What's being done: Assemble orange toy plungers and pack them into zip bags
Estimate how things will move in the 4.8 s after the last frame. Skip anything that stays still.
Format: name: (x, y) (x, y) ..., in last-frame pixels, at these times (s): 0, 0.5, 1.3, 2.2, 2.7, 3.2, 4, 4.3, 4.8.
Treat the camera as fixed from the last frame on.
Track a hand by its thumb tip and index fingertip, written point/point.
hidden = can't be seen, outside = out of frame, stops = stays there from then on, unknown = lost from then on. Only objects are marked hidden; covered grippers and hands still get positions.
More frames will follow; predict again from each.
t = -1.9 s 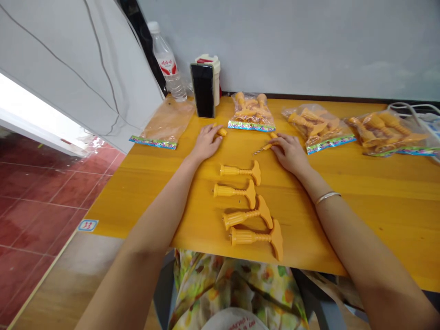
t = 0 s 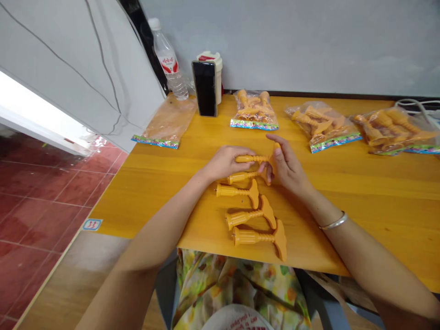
small orange plunger T-handle: (262, 159) (265, 157) (244, 150) stops
small orange plunger sleeve: (244, 159) (243, 157) (230, 151) (224, 154) stops
left hand: (252, 163)/(255, 159) (250, 160)/(252, 156) (237, 154)/(235, 150) (217, 92)/(196, 85) (222, 92)/(197, 82) unknown
right hand: (275, 153)/(266, 137) (263, 161)/(263, 151) (288, 137)/(277, 153) (280, 140)/(276, 152) (278, 141)/(275, 153) (277, 141)/(275, 153) stops

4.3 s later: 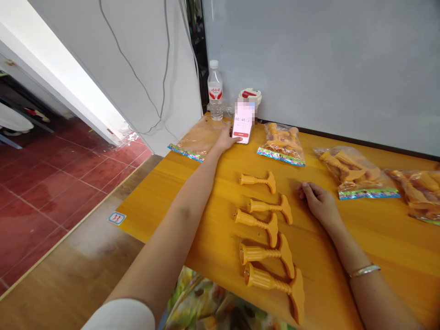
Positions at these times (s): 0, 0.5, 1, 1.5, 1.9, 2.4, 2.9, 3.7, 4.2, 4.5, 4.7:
left hand: (245, 138)/(239, 127) (238, 122)/(237, 125) (227, 116)/(224, 113) (244, 140)/(243, 132) (241, 145)/(244, 136) (245, 146)/(244, 136) (241, 141)/(237, 129) (254, 129)/(246, 112) (248, 133)/(240, 117) (249, 135)/(241, 119) (252, 133)/(242, 116)

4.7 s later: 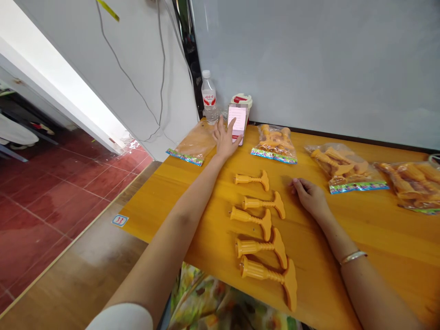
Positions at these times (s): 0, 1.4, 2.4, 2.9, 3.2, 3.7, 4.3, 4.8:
left hand: (244, 135)/(234, 119) (245, 140)/(241, 130) (230, 129)/(220, 120) (226, 128)/(224, 125) (226, 130)/(223, 129) (230, 145)/(228, 136) (234, 153)/(230, 143) (259, 198)/(259, 182)
right hand: (293, 179)/(290, 187) (293, 179)/(290, 188) (293, 178)/(290, 187) (293, 178)/(290, 187) (293, 178)/(290, 187) (294, 179)/(289, 186) (293, 178)/(289, 186) (270, 194)/(267, 186)

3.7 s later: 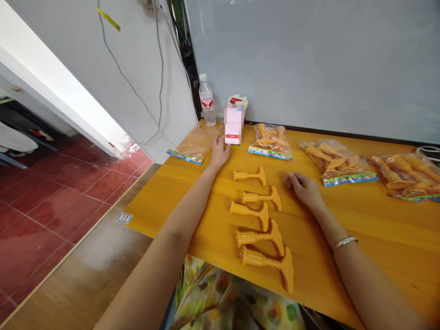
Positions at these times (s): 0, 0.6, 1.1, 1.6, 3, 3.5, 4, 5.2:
largest orange toy plunger: (269, 262) (269, 262) (269, 262) (269, 262) (269, 262) (269, 262) (261, 283) (262, 299)
large orange toy plunger: (261, 238) (261, 238) (261, 238) (276, 241) (254, 211) stops
clear zip bag with colorful header: (194, 143) (194, 143) (194, 143) (194, 143) (197, 150) (197, 181) (183, 195) (173, 209)
left hand: (228, 144)/(225, 135) (232, 151)/(228, 142) (256, 192)/(257, 177) (272, 280)/(290, 236) (203, 167)/(204, 165) (173, 206)/(180, 206) (214, 207)/(212, 195) (201, 215)/(202, 211)
right hand: (289, 174)/(285, 181) (289, 173)/(285, 181) (267, 188)/(264, 181) (269, 186)/(266, 181) (275, 186)/(271, 180) (283, 217)/(277, 207) (272, 254)/(271, 234) (271, 254)/(269, 242)

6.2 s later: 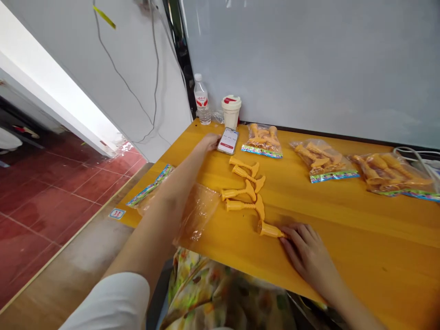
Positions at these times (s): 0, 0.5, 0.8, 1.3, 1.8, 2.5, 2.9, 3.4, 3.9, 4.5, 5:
largest orange toy plunger: (275, 232) (273, 230) (272, 230) (271, 233) (218, 263) hidden hidden hidden (110, 263) (110, 263) (126, 290)
large orange toy plunger: (246, 206) (246, 206) (246, 206) (246, 206) (246, 206) (246, 206) (246, 206) (246, 206) (246, 206) (239, 210) (237, 233)
clear zip bag with colorful header: (191, 209) (191, 209) (191, 209) (170, 202) (156, 210) (157, 228) (174, 200) (156, 213) (158, 210) (165, 204) (183, 214)
black smartphone: (228, 140) (220, 139) (210, 135) stops
left hand: (223, 135)/(225, 135) (216, 134)/(217, 134) (207, 130)/(205, 128) (203, 193)/(205, 181) (184, 213)/(185, 218) (198, 252)/(194, 257) (180, 218)/(179, 223) (188, 237)/(191, 241) (194, 234)/(200, 231) (194, 227)/(194, 231) (228, 229)/(223, 236)
right hand: (284, 238)/(280, 231) (284, 239)/(278, 230) (283, 239)/(279, 230) (281, 238)/(277, 231) (230, 256)/(228, 236) (187, 240)/(182, 237) (188, 214)/(183, 220) unknown

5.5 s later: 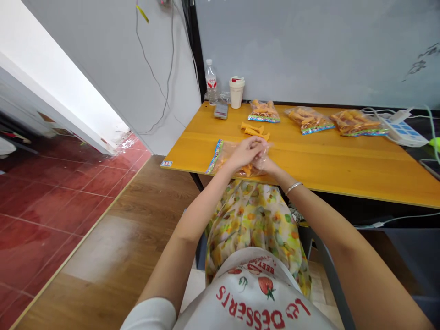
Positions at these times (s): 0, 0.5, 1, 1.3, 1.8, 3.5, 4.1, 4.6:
largest orange toy plunger: (225, 167) (233, 168) (235, 169) (235, 168) (233, 168) (229, 167) stops
large orange toy plunger: (246, 169) (233, 159) (235, 160) (235, 159) (234, 159) (229, 158) stops
short orange toy plunger: hidden hidden hidden (252, 140) (286, 159) (232, 150) stops
slim orange toy plunger: (256, 133) (256, 133) (256, 133) (256, 133) (256, 133) (256, 133) (256, 136) (281, 146)
clear zip bag with colorful header: (230, 158) (240, 159) (243, 160) (242, 160) (241, 159) (235, 157) (238, 155) (238, 156)
left hand: (264, 142)/(261, 145) (219, 141)/(215, 141) (220, 149)/(217, 143) (219, 148)/(217, 143) (217, 148)/(215, 143) (224, 152)/(210, 133) (222, 147)/(209, 132) (222, 147)/(206, 133)
right hand: (245, 153)/(244, 153) (248, 158)/(247, 155) (267, 148)/(265, 145) (261, 148)/(260, 145) (289, 162)/(287, 159) (244, 154)/(249, 157) (257, 141)/(258, 135) (280, 143)/(287, 144)

